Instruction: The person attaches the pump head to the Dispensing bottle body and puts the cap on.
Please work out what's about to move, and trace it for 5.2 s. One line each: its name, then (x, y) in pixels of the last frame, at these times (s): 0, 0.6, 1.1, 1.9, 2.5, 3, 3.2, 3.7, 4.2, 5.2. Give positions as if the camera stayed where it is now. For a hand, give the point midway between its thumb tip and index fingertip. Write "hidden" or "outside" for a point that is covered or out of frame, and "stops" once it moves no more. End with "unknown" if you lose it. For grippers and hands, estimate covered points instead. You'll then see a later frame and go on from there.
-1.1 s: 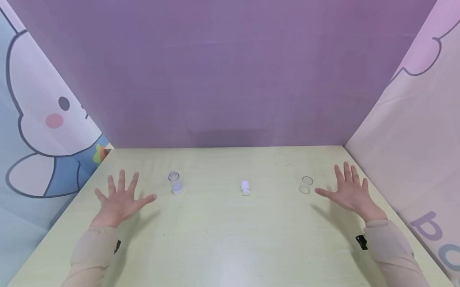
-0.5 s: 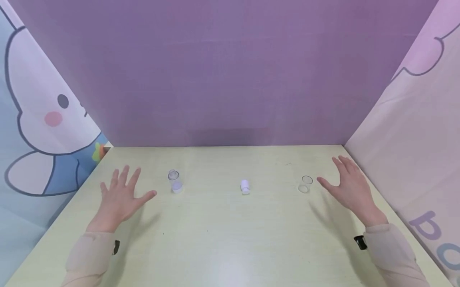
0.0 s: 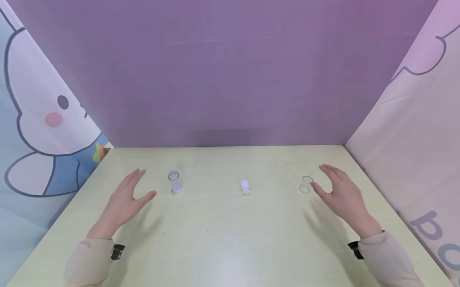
left hand: (148, 180) (148, 182) (150, 185) (158, 183) (163, 181) (168, 183) (170, 184) (174, 187) stops
right hand: (316, 176) (303, 181) (292, 185) (276, 189) (269, 188) (260, 188) (257, 188) (250, 190) (245, 190) (242, 188)

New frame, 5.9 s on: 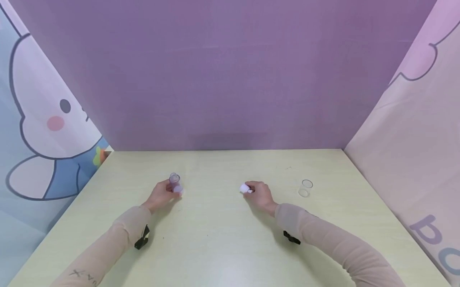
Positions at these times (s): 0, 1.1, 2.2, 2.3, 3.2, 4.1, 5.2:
clear dispensing bottle body with white base: (176, 184) (178, 185) (190, 188) (191, 188) (196, 188) (201, 188) (206, 190)
white pump head: (246, 189) (250, 186) (252, 190) (253, 189) (256, 187) stops
left hand: (176, 188) (178, 190) (189, 193) (189, 194) (194, 193) (199, 193) (202, 194)
right hand: (243, 190) (247, 186) (249, 191) (250, 191) (252, 188) (257, 187) (256, 188)

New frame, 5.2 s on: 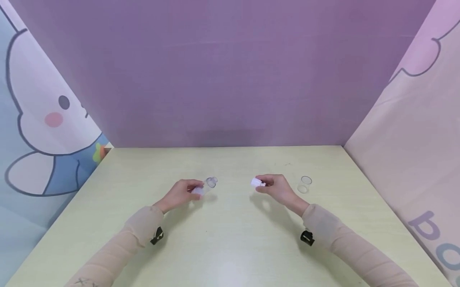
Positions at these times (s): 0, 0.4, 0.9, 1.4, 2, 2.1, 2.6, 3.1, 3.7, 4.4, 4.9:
clear dispensing bottle body with white base: (205, 187) (206, 188) (208, 188) (210, 189) (212, 189) (213, 189) (214, 189) (215, 189) (218, 190) stops
white pump head: (257, 183) (256, 183) (255, 184) (253, 185) (251, 185) (250, 185) (246, 186) (245, 186) stops
left hand: (201, 191) (202, 192) (204, 193) (205, 193) (208, 193) (208, 193) (209, 193) (211, 193) (213, 194) stops
right hand: (255, 185) (253, 185) (252, 185) (249, 187) (248, 187) (247, 187) (243, 188) (242, 187) (239, 187) stops

